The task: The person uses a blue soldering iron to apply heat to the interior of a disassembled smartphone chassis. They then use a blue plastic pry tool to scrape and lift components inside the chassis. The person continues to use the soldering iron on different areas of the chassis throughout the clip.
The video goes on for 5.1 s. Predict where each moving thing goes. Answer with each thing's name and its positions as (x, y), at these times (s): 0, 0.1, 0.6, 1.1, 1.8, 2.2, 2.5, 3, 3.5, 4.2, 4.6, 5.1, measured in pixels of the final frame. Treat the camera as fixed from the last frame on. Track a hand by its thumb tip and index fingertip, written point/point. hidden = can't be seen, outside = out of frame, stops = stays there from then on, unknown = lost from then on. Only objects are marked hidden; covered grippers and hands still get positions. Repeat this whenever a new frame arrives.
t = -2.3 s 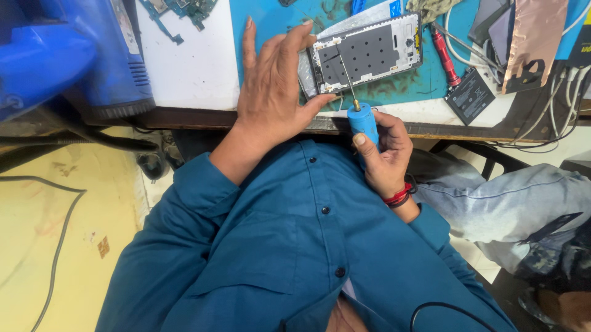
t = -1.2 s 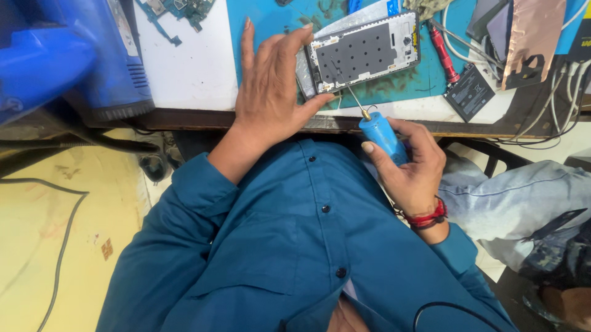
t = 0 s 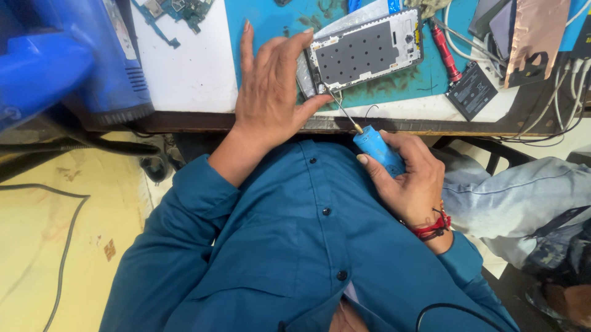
blue-handled soldering tool with thin metal tip: (377, 148) (377, 148) (376, 148) (380, 148) (394, 134) (400, 126) (398, 126) (392, 126) (375, 132) (386, 141) (380, 146) (377, 148)
right hand: (363, 156)/(384, 134) (362, 155)/(383, 135) (364, 156)/(380, 135) (366, 157)/(389, 135) (378, 147)/(398, 122) (388, 141)/(406, 112) (382, 140)/(400, 113) (378, 137)/(393, 113) (363, 138)/(378, 118) (370, 147)/(391, 129) (366, 153)/(386, 133) (366, 153)/(386, 134)

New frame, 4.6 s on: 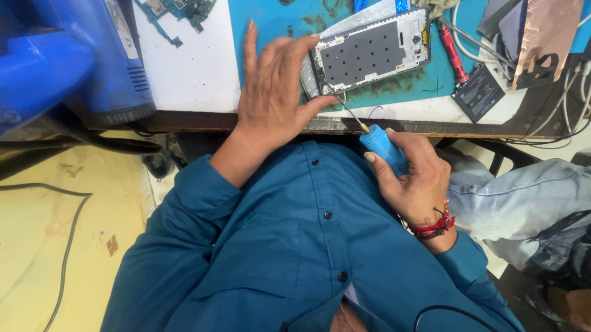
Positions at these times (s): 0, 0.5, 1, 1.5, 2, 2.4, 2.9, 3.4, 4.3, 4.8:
blue-handled soldering tool with thin metal tip: (383, 148) (381, 149) (381, 150) (380, 150) (380, 148) (385, 147) (381, 150) (380, 148) (389, 153) (392, 137)
left hand: (338, 102)/(315, 37) (337, 103)/(316, 37) (337, 103)/(316, 38) (336, 103)/(315, 38) (336, 102)/(316, 38) (338, 102)/(315, 38) (334, 102)/(315, 37) (335, 103)/(316, 38) (338, 103)/(315, 38) (327, 102)/(314, 89)
right hand: (370, 154)/(390, 134) (369, 155)/(390, 135) (368, 154)/(388, 135) (368, 155)/(388, 135) (367, 155)/(387, 133) (370, 153)/(391, 133) (368, 156)/(390, 134) (369, 155)/(387, 134) (380, 159)/(394, 136) (381, 146)/(402, 124)

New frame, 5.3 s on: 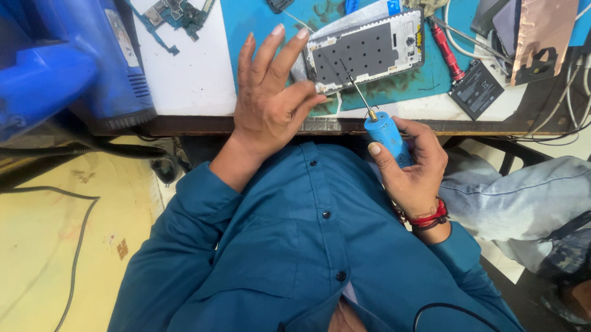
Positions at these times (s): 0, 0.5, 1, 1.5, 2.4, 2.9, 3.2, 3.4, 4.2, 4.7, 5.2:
blue-handled soldering tool with thin metal tip: (386, 135) (382, 132) (380, 131) (381, 131) (365, 132) (298, 128) (297, 128) (298, 126) (309, 126) (307, 131) (295, 129)
left hand: (320, 101)/(307, 96) (322, 98)/(305, 91) (321, 96)/(303, 97) (318, 98)/(308, 92) (295, 120)/(253, 55) (306, 106)/(306, 73) (317, 116)/(310, 80) (322, 116)/(317, 82) (327, 123)/(323, 101) (323, 126)/(319, 106) (315, 130)/(308, 109)
right hand: (373, 143)/(396, 122) (369, 141)/(391, 118) (366, 140)/(389, 117) (366, 139)/(388, 116) (349, 142)/(369, 113) unknown

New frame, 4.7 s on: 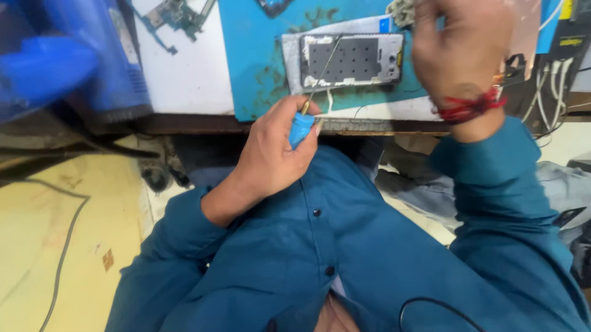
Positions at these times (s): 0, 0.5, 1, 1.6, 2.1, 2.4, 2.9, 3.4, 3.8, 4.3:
blue-handled soldering tool with thin metal tip: (299, 130) (288, 129) (273, 178) (274, 128) (365, 118) (370, 129) stops
left hand: (314, 126)/(310, 106) (307, 130)/(300, 109) (290, 195)/(297, 175) (302, 135)/(300, 102) (331, 129)/(293, 46) (320, 103)/(287, 16) (325, 100)/(299, 12) (326, 100)/(298, 18) stops

